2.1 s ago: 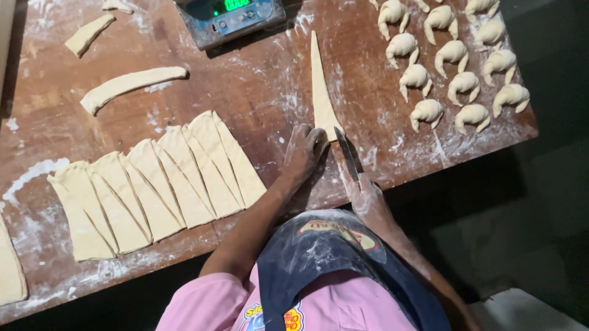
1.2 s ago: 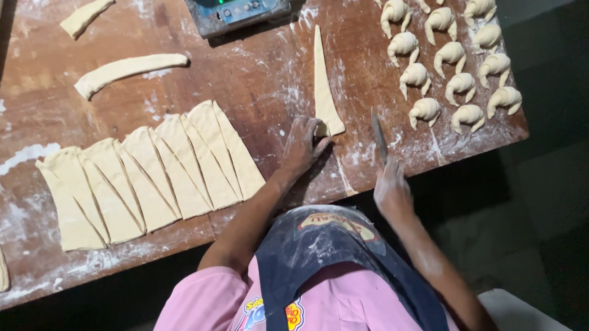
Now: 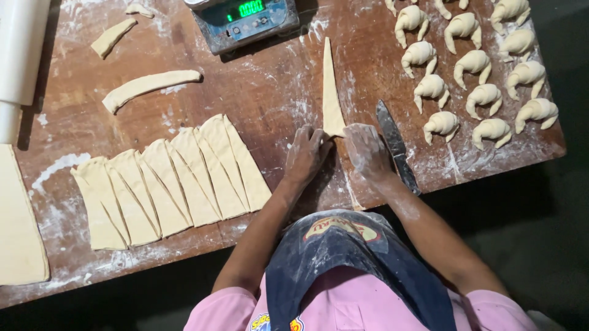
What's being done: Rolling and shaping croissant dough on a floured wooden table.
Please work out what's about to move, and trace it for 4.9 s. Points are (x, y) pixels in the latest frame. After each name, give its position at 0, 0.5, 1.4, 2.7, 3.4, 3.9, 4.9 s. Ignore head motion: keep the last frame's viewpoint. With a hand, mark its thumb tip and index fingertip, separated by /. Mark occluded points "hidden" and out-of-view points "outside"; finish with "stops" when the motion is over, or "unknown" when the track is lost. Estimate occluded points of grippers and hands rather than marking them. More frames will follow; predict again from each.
croissant dough piece: (331, 103) (330, 101) (331, 128) (331, 109) (332, 89) (330, 66) (350, 86)
left hand: (327, 139)/(322, 136) (313, 128)/(314, 112) (329, 165)/(318, 141) (343, 161)/(313, 119) (345, 137)/(312, 97) (343, 96)/(303, 51) (335, 99)/(329, 91)
right hand: (348, 141)/(347, 128) (355, 118)/(352, 103) (342, 165)/(348, 137) (336, 144)/(353, 111) (336, 126)/(355, 94) (325, 94)/(361, 51) (347, 102)/(346, 85)

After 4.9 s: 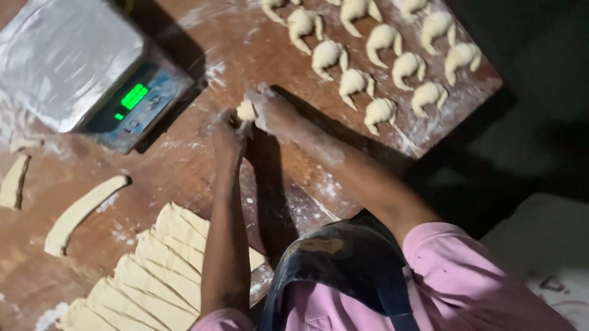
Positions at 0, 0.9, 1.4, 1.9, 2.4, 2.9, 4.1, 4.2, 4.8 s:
croissant dough piece: (246, 111) (404, 118) (381, 125) (388, 149) stops
croissant dough piece: (252, 257) (252, 257) (252, 257) (252, 257) (180, 266) (174, 285) (15, 114) outside outside
left hand: (249, 118)/(240, 113) (373, 144)/(373, 137) (365, 156)/(370, 145) (250, 204)/(238, 191) (234, 242)/(226, 238) (237, 237)/(228, 229) outside outside outside
right hand: (261, 114)/(252, 100) (399, 136)/(399, 103) (380, 136)/(386, 111) (322, 164)/(317, 143) (278, 202)/(265, 185) (239, 218)/(232, 211) (158, 76)/(165, 83) (127, 23)/(130, 28) (67, 24)/(67, 10)

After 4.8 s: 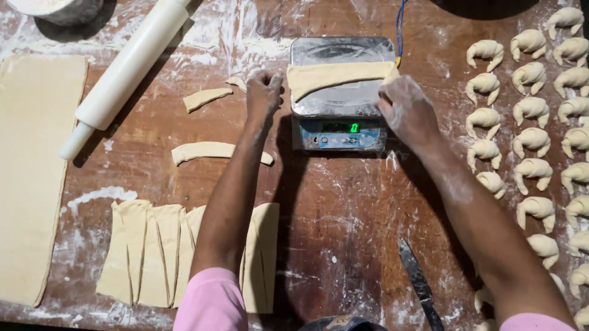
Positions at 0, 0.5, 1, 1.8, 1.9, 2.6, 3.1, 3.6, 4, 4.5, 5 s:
black-handled knife: (421, 286) (421, 286) (426, 305) outside outside (411, 318) (409, 308) (467, 298) (486, 301) stops
croissant dough piece: (335, 74) (343, 86) (337, 94) (406, 178) (404, 190) (395, 230) (400, 227) (401, 228) (402, 228) (402, 218) (400, 216)
left hand: (280, 74)/(280, 85) (295, 81)/(287, 92) (307, 88)/(297, 89) (401, 171)/(412, 159) (399, 198)/(406, 189) (397, 279)/(391, 263) (399, 272)/(393, 262) (404, 278)/(394, 255) (401, 270)/(392, 257) (393, 260)/(393, 256) (391, 242)/(389, 234)
right hand: (379, 103)/(386, 98) (429, 270)/(431, 263) (428, 330)/(440, 321) outside outside outside (400, 323)/(406, 321) (451, 307)/(473, 294) (417, 280)/(419, 266) (421, 261)/(419, 255) (423, 244)/(422, 238)

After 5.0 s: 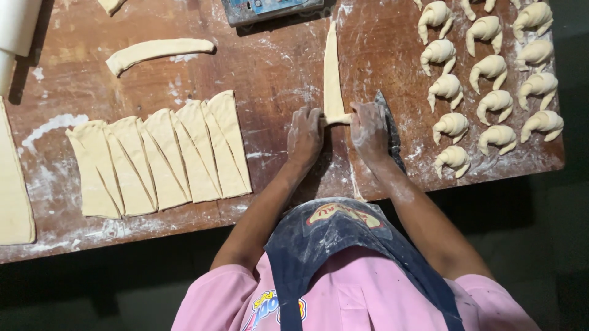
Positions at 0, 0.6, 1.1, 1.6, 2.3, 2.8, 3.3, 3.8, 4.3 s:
croissant dough piece: (333, 94) (332, 91) (335, 93) (334, 122) (339, 112) (336, 95) (340, 83) (341, 116) (339, 112)
left hand: (322, 119)/(319, 111) (315, 114)/(314, 108) (330, 129)/(322, 104) (324, 158)/(320, 135) (343, 165)/(320, 126) (342, 131)/(308, 89) (341, 113)/(313, 75) (321, 125)/(326, 117) (350, 154)/(322, 117)
right hand: (355, 114)/(353, 109) (351, 113)/(350, 103) (339, 129)/(351, 100) (349, 157)/(351, 134) (338, 154)/(359, 118) (335, 120)/(364, 79) (351, 104)/(361, 75) (357, 123)/(357, 109) (345, 144)/(360, 114)

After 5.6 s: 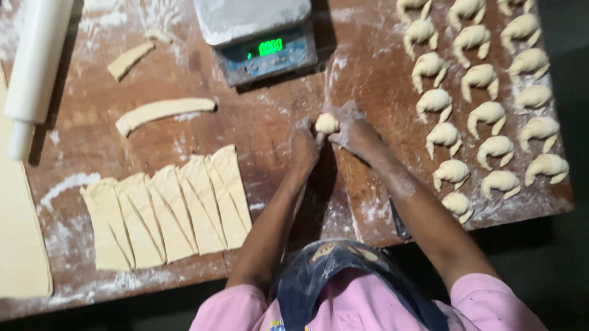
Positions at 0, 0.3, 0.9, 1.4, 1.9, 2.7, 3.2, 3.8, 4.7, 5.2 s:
croissant dough piece: (327, 123) (344, 84) outside stops
croissant dough piece: (230, 177) (230, 177) (230, 177) (230, 177) (221, 170) (248, 183) (284, 137) (218, 3) (209, 8) outside
small dough scrap: (158, 36) (158, 36) (158, 36) (158, 36) (158, 36) (158, 36) (158, 36) (158, 36) (243, 85) (232, 7)
left hand: (322, 132)/(315, 124) (343, 98)/(332, 95) outside (357, 7)/outside (213, 156)/(204, 143) (257, 140)/(262, 154) (262, 111)/(260, 90) outside (238, 90)/(233, 69) outside
right hand: (330, 140)/(328, 109) (349, 98)/(346, 78) outside outside (365, 175)/(363, 162) (305, 189)/(307, 155) (321, 165)/(317, 165) (293, 11)/(295, 12) (236, 87)/(233, 66) outside

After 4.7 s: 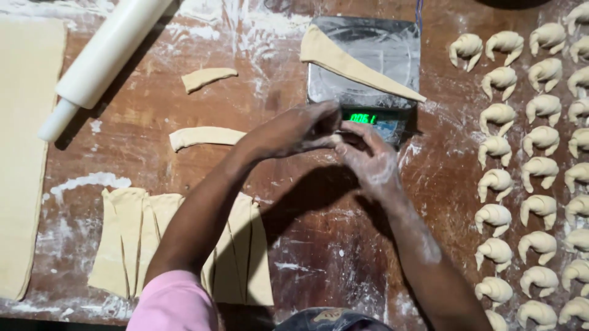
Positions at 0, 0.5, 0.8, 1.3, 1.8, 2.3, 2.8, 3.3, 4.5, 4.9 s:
black-handled knife: (425, 273) (425, 273) (425, 273) (425, 273) (425, 273) (425, 273) (425, 273) (416, 276) (366, 287) (374, 303)
croissant dough piece: (350, 65) (347, 50) (351, 40) (355, 43) (362, 53) (348, 54) (367, 100) (332, 177) (364, 220) (358, 221)
small dough scrap: (335, 138) (340, 54) (341, 47) (340, 47) (340, 48) (325, 50) (355, 106) hidden (359, 235) hidden
left hand: (334, 145)/(335, 121) (339, 27)/(334, 10) (320, 41)/(329, 25) (313, 43)/(324, 24) (309, 23)/(293, 9) (316, 31)/(302, 27) (372, 88)/(361, 50) (333, 183)/(322, 155) (361, 268)/(360, 258) (356, 266)/(352, 255)
right hand: (341, 147)/(344, 123) (351, 50)/(353, 42) (374, 81)/(354, 44) (373, 82)/(361, 53) (395, 222)/(392, 214) (373, 261)/(381, 244) (358, 252)/(366, 239) (403, 281)/(420, 271) (359, 306)/(364, 301) (370, 323)/(380, 307)

